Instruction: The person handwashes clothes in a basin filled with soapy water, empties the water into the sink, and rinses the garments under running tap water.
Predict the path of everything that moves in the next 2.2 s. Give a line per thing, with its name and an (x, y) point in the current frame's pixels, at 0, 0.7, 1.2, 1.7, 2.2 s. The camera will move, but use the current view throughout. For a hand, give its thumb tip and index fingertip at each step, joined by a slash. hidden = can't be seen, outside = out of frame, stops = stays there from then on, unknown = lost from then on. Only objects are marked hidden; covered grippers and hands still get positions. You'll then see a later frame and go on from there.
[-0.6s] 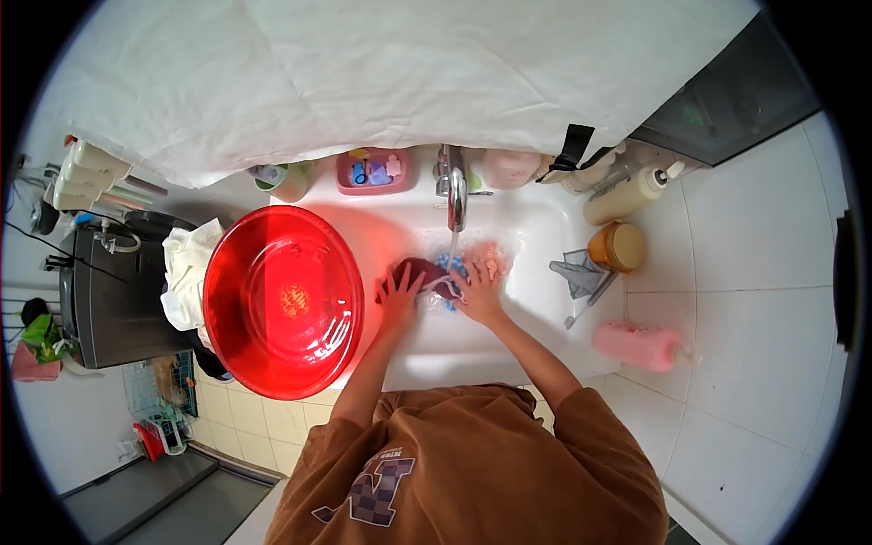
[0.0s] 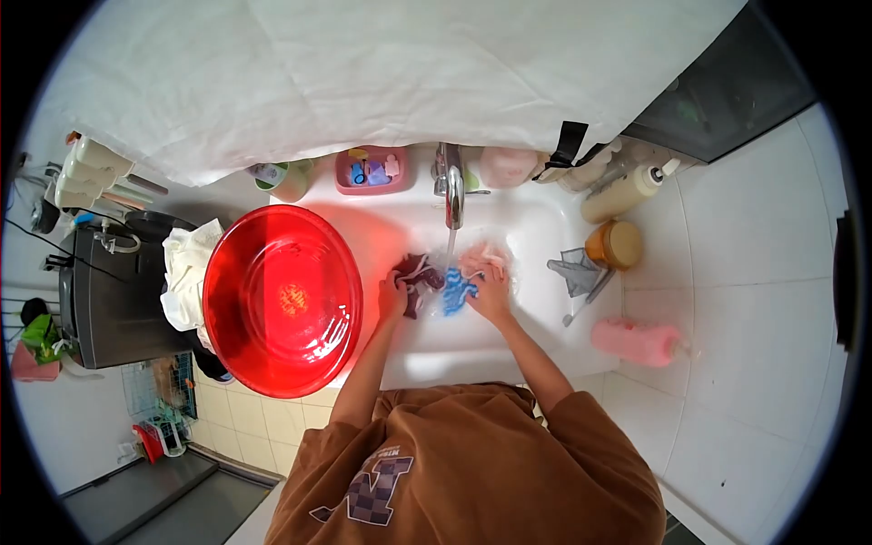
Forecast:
left hand: (403, 285)/(397, 270) (426, 277)/(435, 278) (438, 292)/(430, 297) (436, 306)/(433, 277) (429, 300)/(424, 270)
right hand: (463, 300)/(466, 285) (423, 285)/(437, 278) (447, 286)/(454, 284) (456, 303)/(456, 281) (458, 292)/(457, 276)

